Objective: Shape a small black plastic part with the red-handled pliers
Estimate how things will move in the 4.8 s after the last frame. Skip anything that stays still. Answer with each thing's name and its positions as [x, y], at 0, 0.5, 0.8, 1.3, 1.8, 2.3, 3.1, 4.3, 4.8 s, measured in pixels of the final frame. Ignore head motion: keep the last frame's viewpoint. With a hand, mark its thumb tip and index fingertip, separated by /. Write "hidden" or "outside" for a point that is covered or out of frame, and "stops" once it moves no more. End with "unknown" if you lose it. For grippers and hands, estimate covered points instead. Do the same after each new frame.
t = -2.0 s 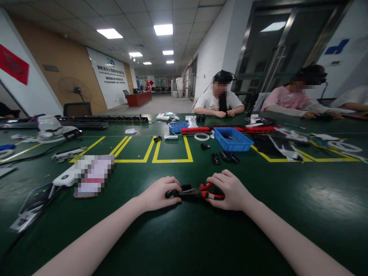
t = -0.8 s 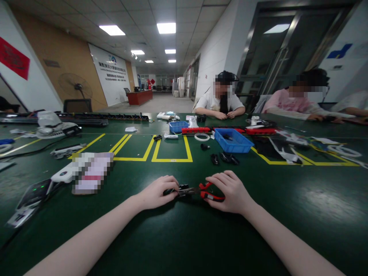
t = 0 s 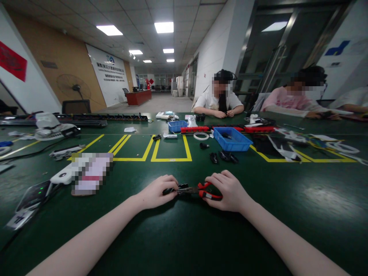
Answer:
red-handled needle-nose pliers: [202, 191] [203, 190] [203, 190] [203, 191] [203, 191] [219, 169] [215, 178] [196, 170] [195, 175]
small black plastic part: [177, 189] [178, 189] [178, 189] [178, 189] [178, 191] [180, 191] [181, 191] [184, 180] [183, 181]
left hand: [176, 193]/[178, 195] [177, 193]/[178, 195] [177, 193]/[178, 195] [177, 193]/[178, 195] [177, 199]/[179, 194] [178, 200]/[178, 195] [180, 192]/[180, 195] [184, 187]/[183, 182] [183, 186]/[181, 182]
right hand: [206, 196]/[205, 182] [207, 196]/[206, 180] [208, 196]/[205, 180] [207, 197]/[205, 182] [207, 197]/[206, 182] [216, 175]/[218, 167] [208, 184]/[207, 182] [194, 168]/[197, 172] [194, 170]/[196, 173]

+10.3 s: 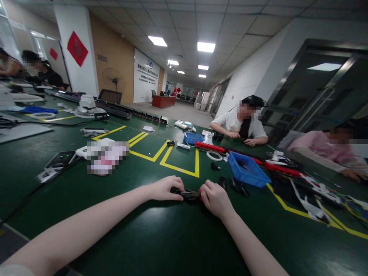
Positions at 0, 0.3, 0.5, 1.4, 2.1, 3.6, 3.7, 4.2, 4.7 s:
left hand: [183, 201]/[185, 196] [184, 201]/[184, 197] [183, 197]/[184, 196] [183, 194]/[184, 195] stops

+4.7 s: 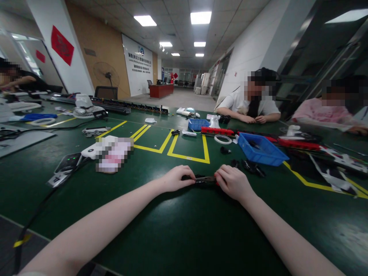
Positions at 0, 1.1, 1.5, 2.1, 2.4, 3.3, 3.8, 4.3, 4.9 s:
right hand: [216, 174]/[217, 178] [213, 185]/[215, 179] [212, 185]/[214, 180] [213, 185]/[214, 181] [213, 186]/[215, 181] [214, 185]/[216, 181] [213, 185]/[215, 180] [212, 183]/[214, 177] [214, 180]/[219, 175]

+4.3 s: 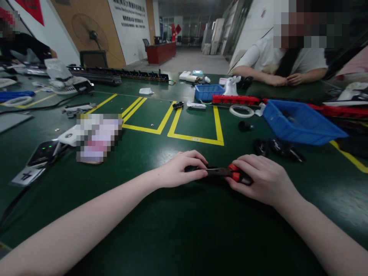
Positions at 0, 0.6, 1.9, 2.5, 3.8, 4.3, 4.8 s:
red-handled needle-nose pliers: [229, 173] [234, 164] [240, 165] stops
small black plastic part: [202, 170] [203, 174] [202, 174] [205, 174] [202, 161] [199, 166] [200, 174]
left hand: [207, 174]/[208, 176] [201, 183]/[206, 175] [207, 189]/[209, 164] [206, 181]/[208, 173] [194, 165]/[197, 162] [197, 175]/[197, 165] [200, 184]/[198, 174]
right hand: [229, 175]/[232, 167] [232, 170]/[239, 162] [212, 184]/[201, 180] [213, 178]/[206, 178] [214, 179]/[205, 173] [212, 180]/[209, 182] [208, 185]/[207, 190]

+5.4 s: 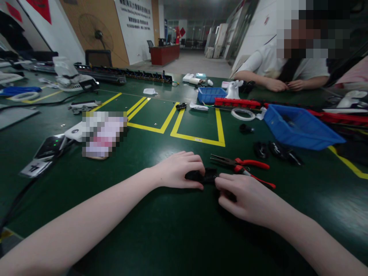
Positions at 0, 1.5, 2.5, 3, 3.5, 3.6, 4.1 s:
small black plastic part: [202, 177] [203, 185] [201, 182] [203, 182] [207, 183] stops
left hand: [203, 188]/[202, 176] [205, 197]/[210, 179] [204, 195]/[208, 180] [204, 194]/[209, 180] [206, 195]/[213, 177] [206, 193]/[214, 176] [206, 191]/[216, 177]
right hand: [222, 192]/[225, 198] [212, 183]/[212, 189] [206, 183]/[207, 188] [207, 185]/[208, 191] [242, 186]/[239, 166] [248, 188]/[246, 165] [244, 177]/[241, 156]

